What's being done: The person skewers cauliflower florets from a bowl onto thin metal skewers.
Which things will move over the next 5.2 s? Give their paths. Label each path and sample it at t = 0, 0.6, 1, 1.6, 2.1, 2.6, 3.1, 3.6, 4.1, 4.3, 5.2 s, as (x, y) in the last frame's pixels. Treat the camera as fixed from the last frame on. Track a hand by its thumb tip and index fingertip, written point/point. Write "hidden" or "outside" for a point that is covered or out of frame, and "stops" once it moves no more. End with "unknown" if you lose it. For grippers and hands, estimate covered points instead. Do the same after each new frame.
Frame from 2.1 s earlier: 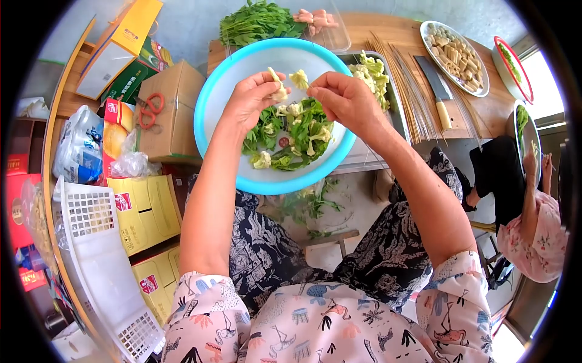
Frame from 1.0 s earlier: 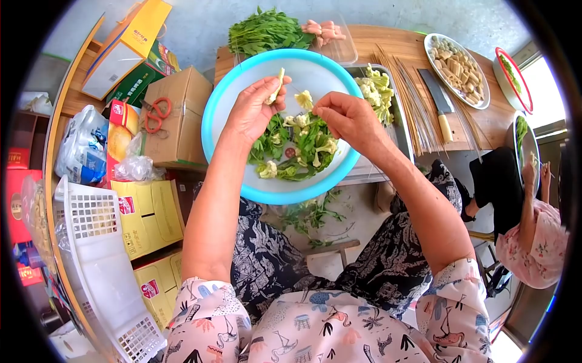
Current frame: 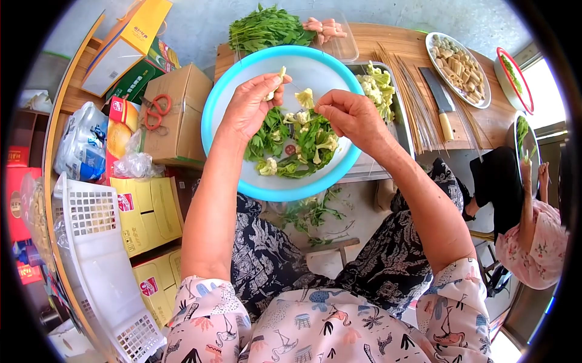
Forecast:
metal skewer with cauliflower florets: (309, 103) (315, 96) (317, 92) (315, 93) (311, 100) (313, 99) (313, 101) (312, 102) (311, 98) (310, 96) (325, 83)
slender cauliflower floret: (277, 83) (302, 91) (306, 85) (306, 83) (276, 81) (279, 83) (279, 83) (276, 85) (301, 85) (299, 86) (319, 80)
left hand: (277, 78)/(286, 79) (301, 90)/(308, 86) (310, 89)/(313, 81) (299, 81)/(305, 78) (274, 72)/(279, 71) (279, 74)/(289, 76) (279, 74)/(288, 76) (277, 76)/(286, 78) (295, 84)/(304, 80) (294, 87)/(302, 82) (301, 124)/(304, 112)
right hand: (321, 110)/(321, 113) (322, 104)/(323, 112) (323, 105)/(325, 104) (324, 101)/(325, 107) (320, 108)/(321, 113) (322, 107)/(324, 112) (322, 109)/(323, 114) (323, 110)/(324, 114) (321, 103)/(317, 111) (322, 104)/(319, 112) (339, 92)/(337, 99)

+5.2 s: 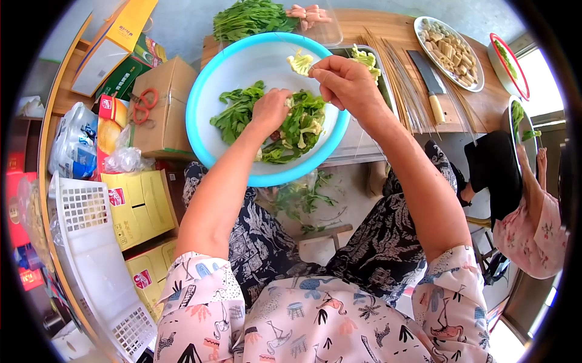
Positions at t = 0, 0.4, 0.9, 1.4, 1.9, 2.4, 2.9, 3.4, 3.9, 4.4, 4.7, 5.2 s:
metal skewer with cauliflower florets: (302, 64) (309, 62) (291, 79) (287, 81) (288, 81) (288, 82) (285, 76) (288, 76) (283, 80) stops
slender cauliflower floret: (296, 62) (304, 58) (285, 76) (280, 77) (282, 77) (281, 78) hidden hidden hidden hidden hidden hidden
thick-stemmed cauliflower floret: (288, 103) (273, 72) (250, 65) (252, 65) (252, 65) (255, 67) (275, 78) (279, 77) (273, 81) stops
large cauliflower floret: (258, 155) (258, 155) (258, 155) (258, 155) (258, 155) (258, 155) (258, 155) (254, 157) (228, 69) (236, 55) (239, 53) (241, 54)
left hand: (285, 109)/(289, 97) (271, 75)/(277, 66) (244, 55)/(253, 55) (246, 56)/(254, 55) (245, 57)/(253, 54) (251, 61)/(257, 57) (260, 68)/(266, 67) (257, 157)/(256, 147) (220, 65)/(224, 59) (234, 58)/(231, 51) (237, 57)/(234, 50) (238, 57)/(237, 50)
right hand: (316, 72)/(315, 79) (323, 71)/(322, 78) (308, 86)/(307, 89) (303, 86)/(302, 91) (305, 88)/(304, 91) (305, 90)/(306, 91) (303, 82)/(303, 88) (305, 81)/(305, 87) (301, 87)/(303, 92) stops

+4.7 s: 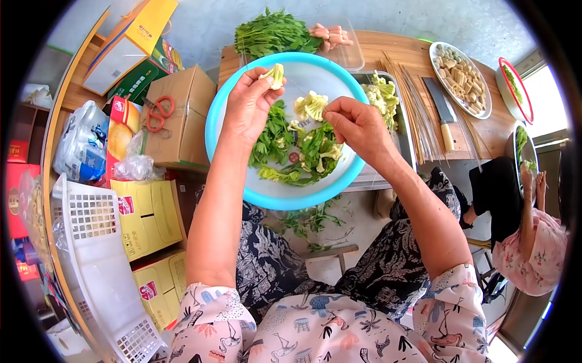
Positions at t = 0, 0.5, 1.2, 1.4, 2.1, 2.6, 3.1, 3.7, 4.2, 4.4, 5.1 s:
metal skewer with cauliflower florets: (312, 107) (312, 108) (316, 110) (315, 110) (318, 106) (313, 105) (313, 111) (333, 82) (339, 82) (338, 81) (307, 105)
large cauliflower floret: (274, 76) (276, 77) (279, 81) (280, 81) (301, 91) (298, 91) (302, 96) (335, 81) (346, 80) (339, 75) (295, 98)
small cauliflower floret: hidden hidden hidden hidden hidden hidden hidden hidden (330, 134) (296, 92) (264, 75)
left hand: (269, 79)/(266, 71) (270, 79)/(269, 71) (274, 81)/(273, 75) (276, 81)/(273, 75) (295, 89)/(293, 85) (303, 85)/(309, 83) (303, 88)/(307, 87) (332, 139)/(333, 135) (326, 139)/(333, 127) (294, 94)/(297, 86) (255, 71)/(260, 69)
right hand: (330, 117)/(330, 122) (330, 117)/(331, 122) (335, 118)/(336, 121) (334, 118)/(335, 121) (333, 115)/(333, 119) (331, 113)/(330, 121) (332, 115)/(330, 121) (352, 96)/(348, 103) (359, 96)/(355, 103) (358, 96)/(355, 104) (330, 117)/(330, 126)

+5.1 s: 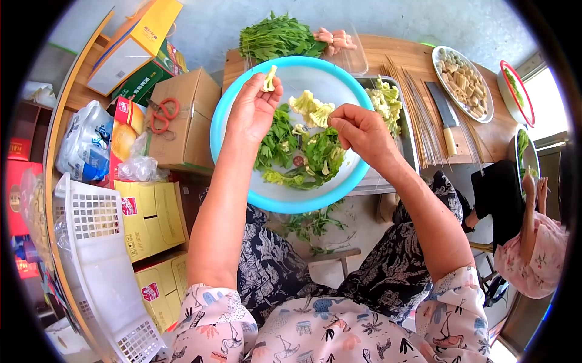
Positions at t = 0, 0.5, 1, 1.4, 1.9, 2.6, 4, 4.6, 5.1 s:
metal skewer with cauliflower florets: (313, 109) (313, 110) (314, 112) (315, 113) (314, 112) (324, 97) (316, 104) (310, 110) (311, 110)
large cauliflower floret: (302, 102) (302, 102) (303, 105) (305, 106) (306, 105) (318, 91) (309, 98) (303, 106) (304, 106)
small cauliflower floret: (270, 79) (272, 81) (273, 82) (277, 84) (293, 96) (308, 82) (299, 89) (291, 97) (292, 98)
small cauliflower floret: hidden hidden hidden hidden hidden hidden (258, 85) (273, 84) (274, 84)
left hand: (262, 74)/(266, 73) (265, 76)/(267, 73) (267, 80)/(265, 76) (272, 81)/(271, 77) (290, 88)/(288, 82) (290, 139)/(285, 137) (254, 82)/(256, 72) (265, 82)/(270, 76) (266, 81)/(272, 75)
right hand: (335, 121)/(336, 130) (335, 122)/(335, 129) (336, 125)/(336, 130) (337, 126)/(337, 132) (336, 124)/(335, 132) (349, 113)/(346, 122) (342, 120)/(342, 128) (337, 125)/(337, 132) (337, 127)/(337, 133)

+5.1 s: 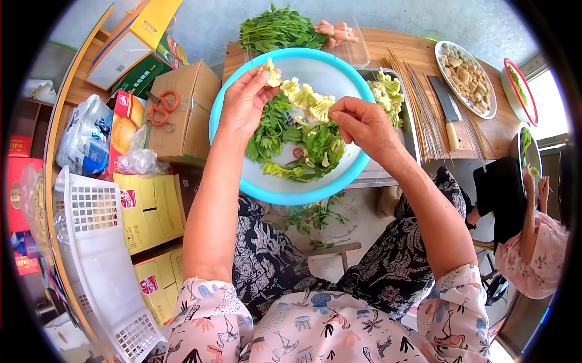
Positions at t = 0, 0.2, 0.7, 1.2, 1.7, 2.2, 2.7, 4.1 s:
metal skewer with cauliflower florets: (309, 100) (308, 100) (308, 100) (309, 100) (308, 101) (306, 95) (298, 98) (401, 68)
left hand: (265, 71)/(270, 66) (264, 71)/(270, 66) (264, 72)/(268, 65) (265, 72)/(267, 65) (268, 74)/(272, 67) (277, 78)/(280, 71) (274, 72)/(279, 66) (283, 78)/(287, 74)
right hand: (336, 116)/(336, 123) (336, 116)/(337, 123) (335, 116)/(336, 125) (336, 116)/(336, 124) (335, 117)/(336, 126) (335, 114)/(334, 120) (329, 118)/(327, 126) (416, 100)/(414, 102)

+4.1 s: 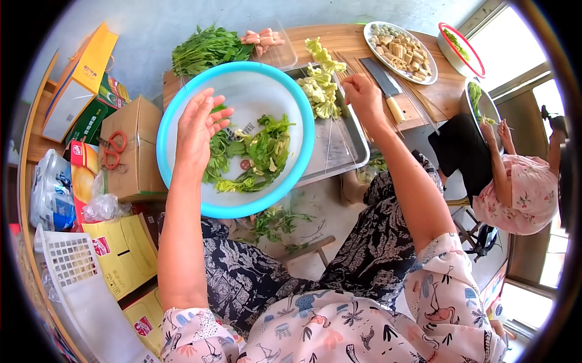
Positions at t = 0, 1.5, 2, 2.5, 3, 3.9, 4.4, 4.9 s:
metal skewer with cauliflower florets: (325, 58) (320, 85) stops
bare thin metal skewer: hidden hidden (386, 111) (377, 145) (280, 194) (297, 128) (302, 122) (299, 118)
handful of green leaves: hidden hidden hidden hidden (257, 164) (274, 135) (270, 144) (223, 121)
left hand: (209, 97)/(214, 92) (224, 102)/(233, 98) (220, 105)/(229, 100) (233, 112)/(241, 108) (243, 125)/(253, 127) (271, 147)/(274, 122) (265, 133)/(268, 130) (221, 115)/(222, 107)
right hand: (346, 84)/(345, 87) (380, 123)/(383, 122) (385, 116)/(387, 118) (390, 137)/(391, 143) (293, 213)/(297, 218) (294, 79)/(286, 86) (298, 77)/(288, 84) (293, 81)/(284, 87)

